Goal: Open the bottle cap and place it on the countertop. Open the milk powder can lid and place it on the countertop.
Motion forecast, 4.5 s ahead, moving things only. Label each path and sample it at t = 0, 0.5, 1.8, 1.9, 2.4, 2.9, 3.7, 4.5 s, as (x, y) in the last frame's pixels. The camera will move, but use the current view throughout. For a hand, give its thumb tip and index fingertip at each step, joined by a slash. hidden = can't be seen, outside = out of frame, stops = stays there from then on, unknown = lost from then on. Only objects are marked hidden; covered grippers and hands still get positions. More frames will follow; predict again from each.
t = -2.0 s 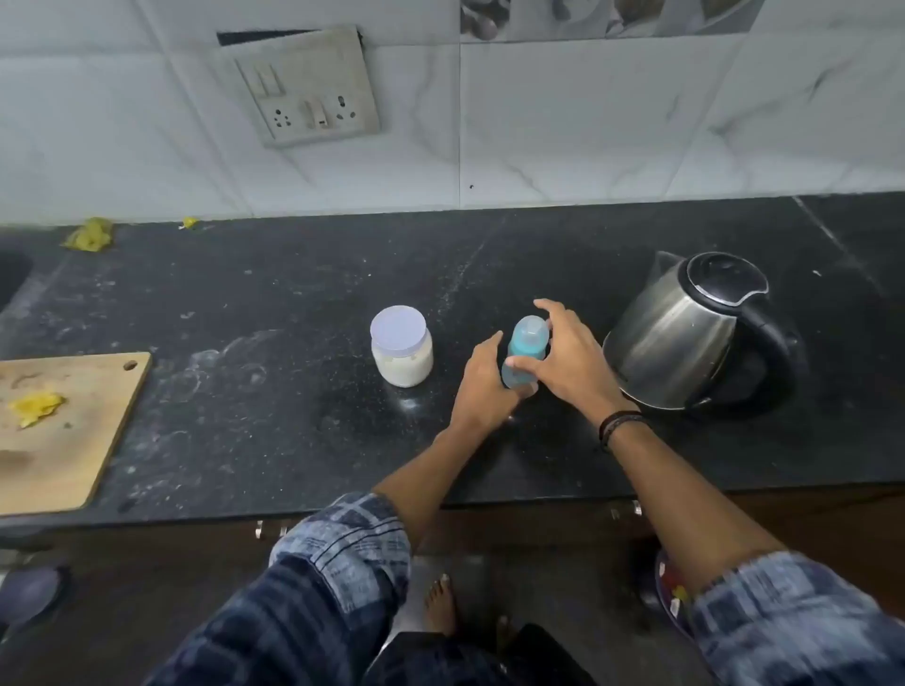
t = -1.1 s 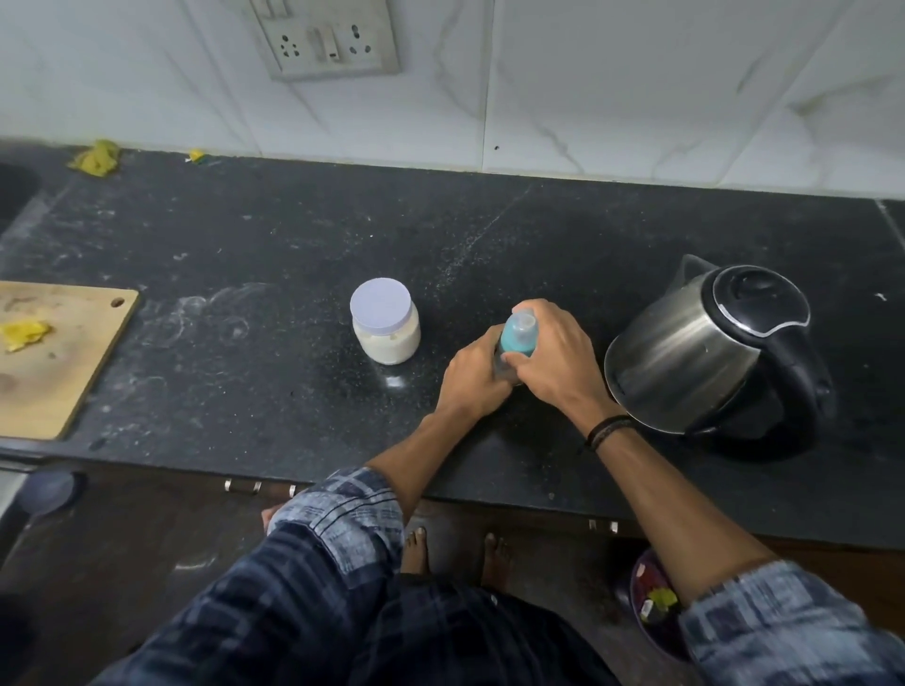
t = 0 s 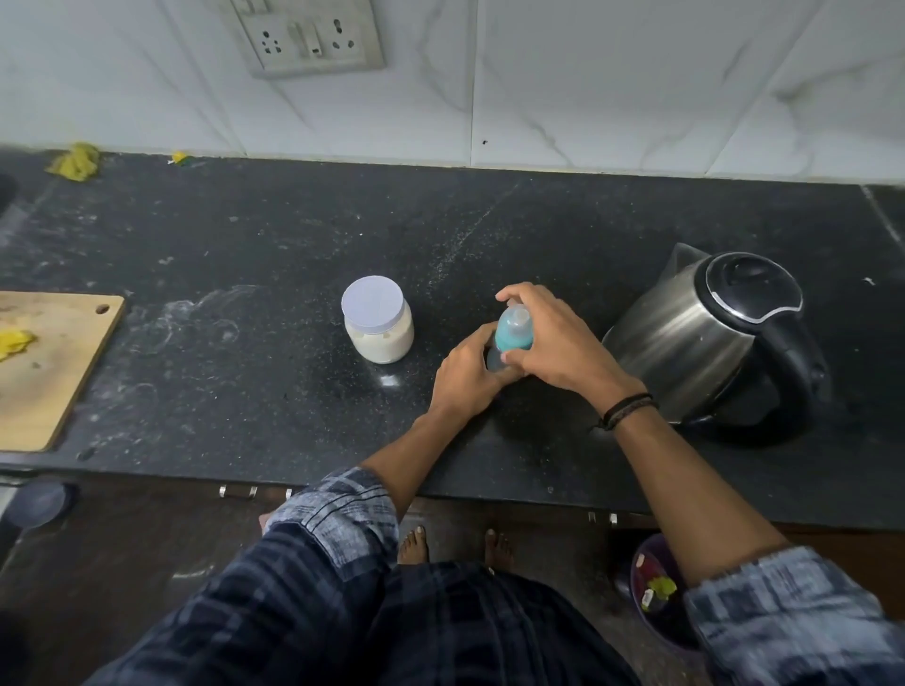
teal bottle cap: (513, 328) (514, 327) (514, 327) (514, 328) (515, 328) (565, 337) (557, 397) (537, 392)
left hand: (526, 366)/(507, 330) (528, 367)/(508, 330) (524, 367)/(506, 330) (525, 366)/(506, 329) (526, 367)/(507, 330) (528, 376)/(506, 327) (412, 382)/(389, 362) (406, 335)/(370, 296)
right hand: (504, 360)/(500, 297) (503, 350)/(504, 295) (496, 352)/(497, 294) (502, 346)/(502, 299) (512, 351)/(498, 304) (551, 361)/(558, 305) (535, 390)/(549, 369) (344, 320)/(358, 284)

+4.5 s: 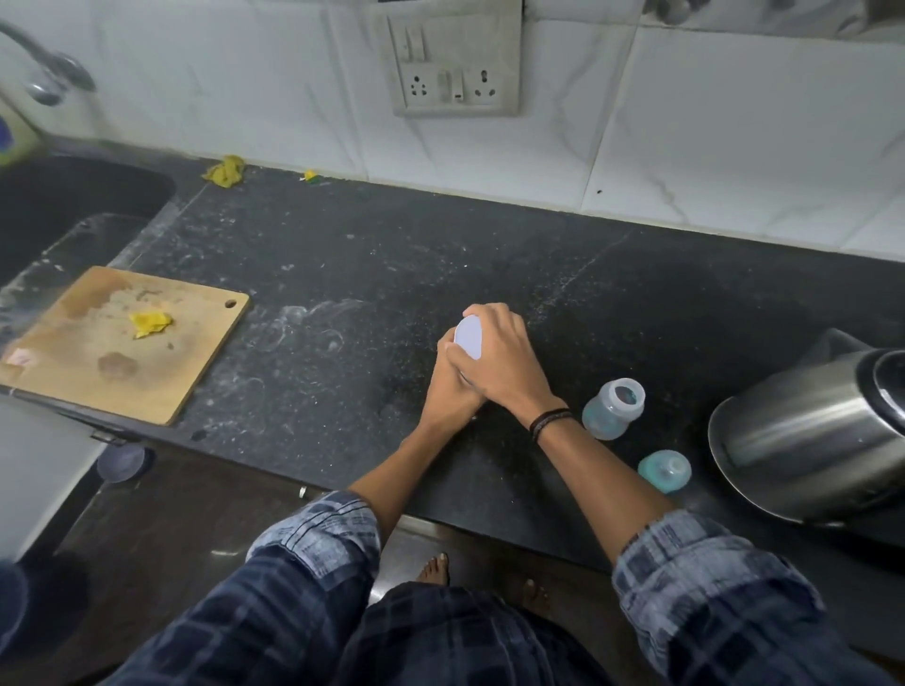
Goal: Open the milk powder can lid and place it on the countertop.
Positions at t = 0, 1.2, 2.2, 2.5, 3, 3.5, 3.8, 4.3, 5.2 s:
milk powder jar: (468, 369) (475, 378) (480, 382) (483, 382) stops
lavender jar lid: (471, 337) (480, 344) (483, 355) (484, 352) (486, 351) (484, 354) (484, 352) (484, 351) (495, 340)
left hand: (509, 375)/(477, 330) (518, 393)/(477, 338) (515, 405)/(481, 337) stops
right hand: (452, 350)/(468, 317) (458, 357)/(469, 330) (478, 381)/(472, 320) (474, 372)/(479, 312) (474, 383)/(479, 311) (479, 388)/(469, 315) (475, 383)/(473, 309) (472, 383)/(472, 312) (487, 368)/(478, 306)

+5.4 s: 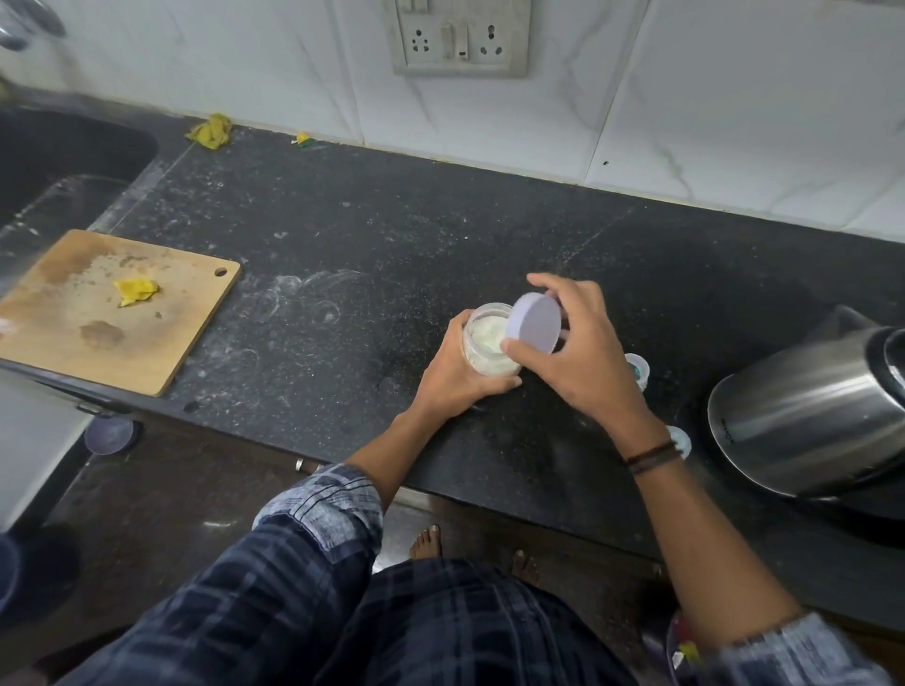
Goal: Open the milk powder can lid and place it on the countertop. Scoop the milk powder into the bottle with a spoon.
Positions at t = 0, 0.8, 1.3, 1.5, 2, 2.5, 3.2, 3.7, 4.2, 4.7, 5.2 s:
lavender jar lid: (533, 322) (537, 442) stops
mint green measuring spoon: hidden hidden hidden hidden hidden (488, 338) (503, 328) (510, 340) (505, 336) (508, 331) (515, 329)
left hand: (521, 382)/(483, 312) (522, 375)/(495, 312) (516, 370)/(507, 305) (522, 370)/(501, 308) stops
right hand: (507, 348)/(529, 279) (518, 477)/(545, 436) (494, 348)/(500, 330) (497, 349)/(504, 344) (486, 345)/(479, 348) (501, 320)/(495, 321) (523, 317)/(514, 318) (534, 330)/(530, 339) (537, 338)/(533, 344) (534, 345)/(531, 353) (539, 351)/(538, 356)

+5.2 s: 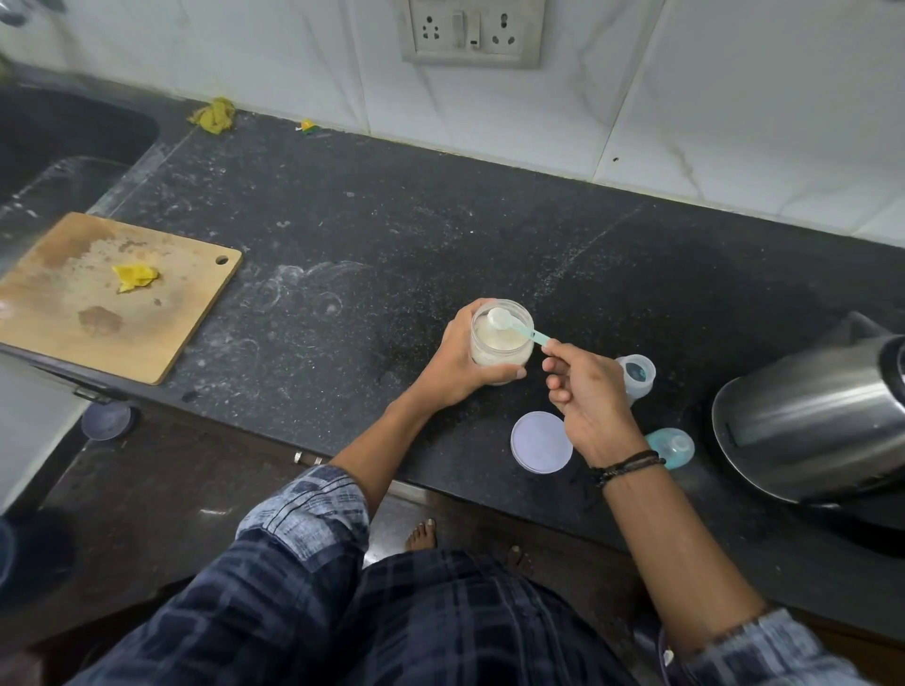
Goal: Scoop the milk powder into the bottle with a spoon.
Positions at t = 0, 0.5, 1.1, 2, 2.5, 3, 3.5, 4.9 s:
mint green measuring spoon: (520, 327) (517, 328) (493, 331) (521, 335) (529, 333) (638, 337) (690, 374) (655, 381)
left hand: (524, 372)/(505, 305) (522, 374)/(504, 309) (523, 371)/(502, 305) (521, 374)/(508, 312) (526, 382)/(485, 295) (555, 369)/(533, 315) (649, 412)/(616, 334) (644, 398)/(629, 365)
right hand: (544, 350)/(543, 354) (551, 327)/(541, 333) (510, 318)/(506, 319) (554, 340)/(547, 342) (558, 346)/(555, 351) (672, 355)/(669, 362) (723, 384)/(722, 386) (671, 391)/(672, 394)

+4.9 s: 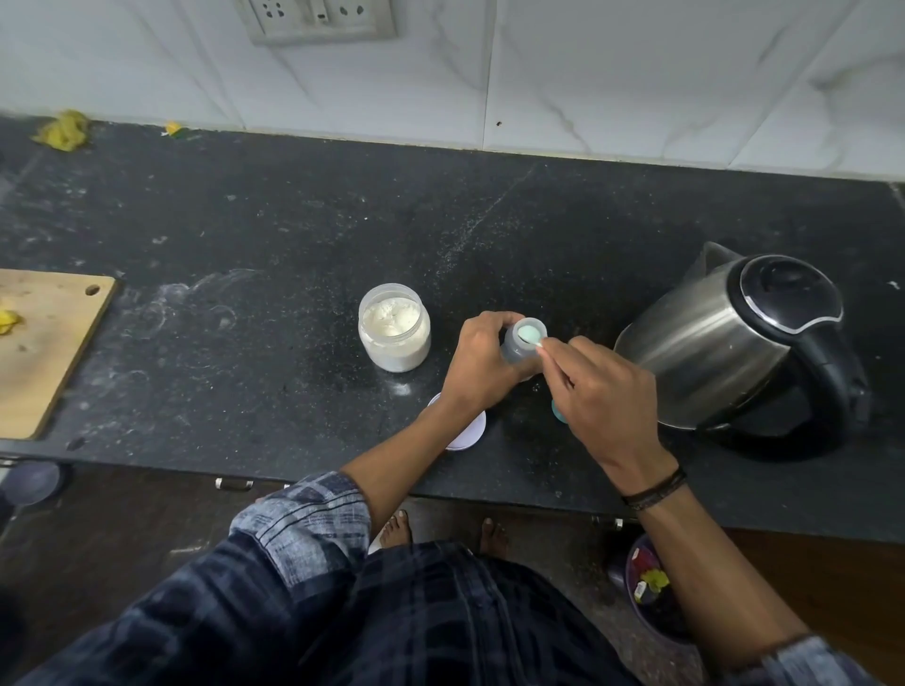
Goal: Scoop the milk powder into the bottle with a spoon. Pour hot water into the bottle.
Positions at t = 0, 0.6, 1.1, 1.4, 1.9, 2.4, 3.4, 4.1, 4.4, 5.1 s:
mint green measuring spoon: (534, 341) (533, 342) (541, 335) (563, 324) (509, 298) (398, 302) (407, 316) stops
steel electric kettle: (730, 342) (730, 342) (730, 342) (730, 342) (730, 342) (730, 342) (730, 342) (707, 343) (698, 342) (678, 330)
left hand: (542, 358)/(525, 329) (537, 360)/(521, 331) (545, 363)/(520, 331) (546, 375)/(509, 309) (430, 323)/(390, 262) (394, 353)/(343, 292) (560, 350)/(573, 284) (617, 361)/(623, 304) (615, 355)/(619, 297) (546, 371)/(506, 307)
right hand: (555, 348)/(556, 350) (553, 355)/(553, 350) (567, 346)/(563, 344) (595, 328)/(595, 323) (548, 303)/(545, 308) (424, 297)/(414, 306) (776, 322)/(769, 315) (791, 349)/(844, 363) (771, 355)/(829, 362) (770, 328)/(818, 293)

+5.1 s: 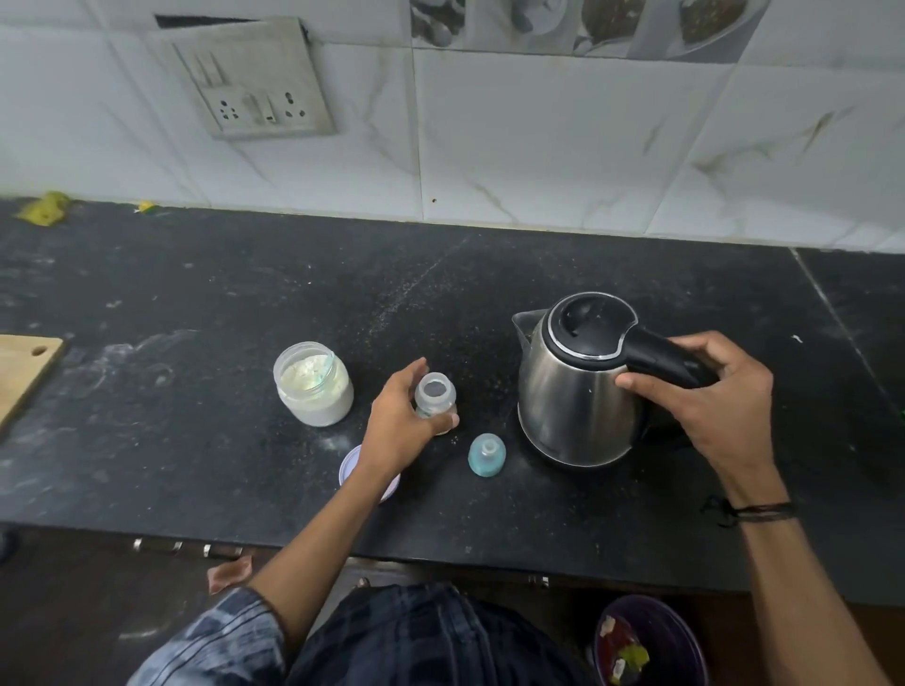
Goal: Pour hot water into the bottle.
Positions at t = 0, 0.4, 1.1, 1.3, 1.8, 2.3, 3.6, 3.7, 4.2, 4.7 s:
clear baby bottle: (434, 402) (431, 382) (423, 355) (414, 356) (407, 363) (403, 366) (398, 367) stops
steel electric kettle: (585, 382) (557, 367) (527, 354) (518, 352) (508, 355) (498, 357) (492, 357) stops
left hand: (454, 423)/(420, 362) (454, 402)/(440, 359) (444, 376)/(424, 333) (437, 374)/(413, 334) (430, 382)/(403, 341) (425, 383)/(401, 343) (421, 385)/(394, 349) stops
right hand: (620, 378)/(657, 346) (595, 357)/(615, 311) (551, 335)/(561, 293) (532, 334)/(543, 291) (511, 345)/(521, 297) (493, 347)/(507, 298) (481, 343)/(496, 295) (479, 343)/(495, 295) (472, 333)/(495, 290) (469, 330)/(492, 287)

